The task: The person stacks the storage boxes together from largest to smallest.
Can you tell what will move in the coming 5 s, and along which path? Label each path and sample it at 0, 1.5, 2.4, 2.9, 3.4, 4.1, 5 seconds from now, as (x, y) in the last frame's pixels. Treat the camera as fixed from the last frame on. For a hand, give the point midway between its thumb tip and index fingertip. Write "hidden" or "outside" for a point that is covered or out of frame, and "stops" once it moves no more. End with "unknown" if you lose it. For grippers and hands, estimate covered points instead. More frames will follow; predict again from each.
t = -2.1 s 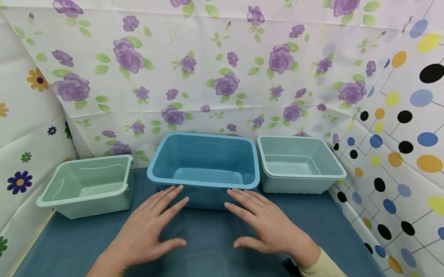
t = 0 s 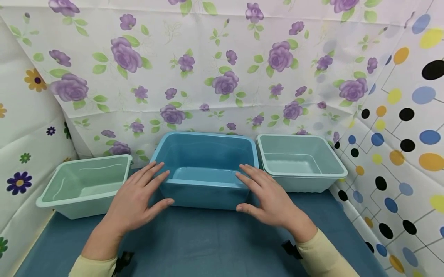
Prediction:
left hand: (170, 185) (166, 168) (164, 158) (163, 153) (161, 147) stops
right hand: (234, 189) (237, 170) (237, 163) (239, 158) unknown

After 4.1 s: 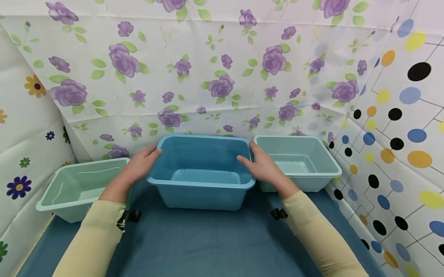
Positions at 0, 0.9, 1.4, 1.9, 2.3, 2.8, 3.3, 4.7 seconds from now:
left hand: (158, 146) (158, 147) (157, 148) (156, 149) (155, 149) (153, 153) stops

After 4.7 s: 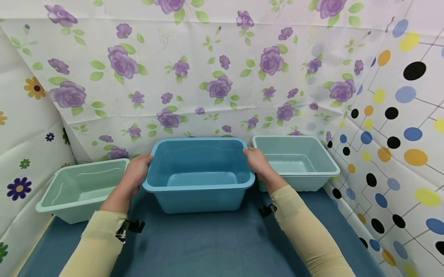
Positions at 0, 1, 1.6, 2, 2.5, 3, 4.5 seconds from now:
large blue plastic storage box: (199, 173) (199, 174) (200, 175) (200, 175) (200, 176) (201, 179) (206, 189)
left hand: (151, 153) (148, 157) (147, 158) (146, 159) (147, 160) (148, 164) (151, 175)
right hand: (241, 147) (241, 149) (240, 149) (240, 149) (241, 148) (243, 150) (250, 158)

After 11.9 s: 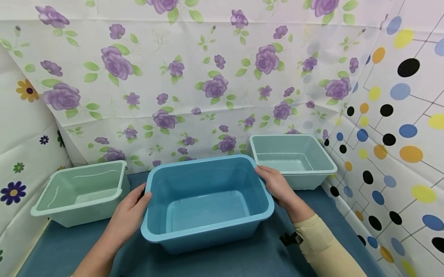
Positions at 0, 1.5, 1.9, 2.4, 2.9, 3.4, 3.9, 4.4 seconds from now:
left hand: (149, 184) (153, 173) (154, 170) (162, 169) unknown
right hand: (251, 166) (254, 165) (258, 164) (262, 163) (266, 163) (272, 162) (276, 162) (280, 161)

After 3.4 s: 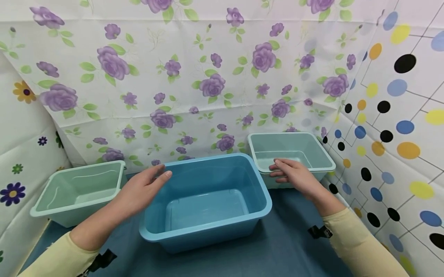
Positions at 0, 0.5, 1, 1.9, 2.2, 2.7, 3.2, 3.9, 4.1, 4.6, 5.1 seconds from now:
left hand: (167, 168) (170, 164) (172, 157) (180, 150) (185, 149) (190, 146) unknown
right hand: (270, 160) (274, 160) (278, 159) (285, 157) (287, 157) (291, 156) (294, 153) (298, 153) (299, 153) (302, 151) (303, 150)

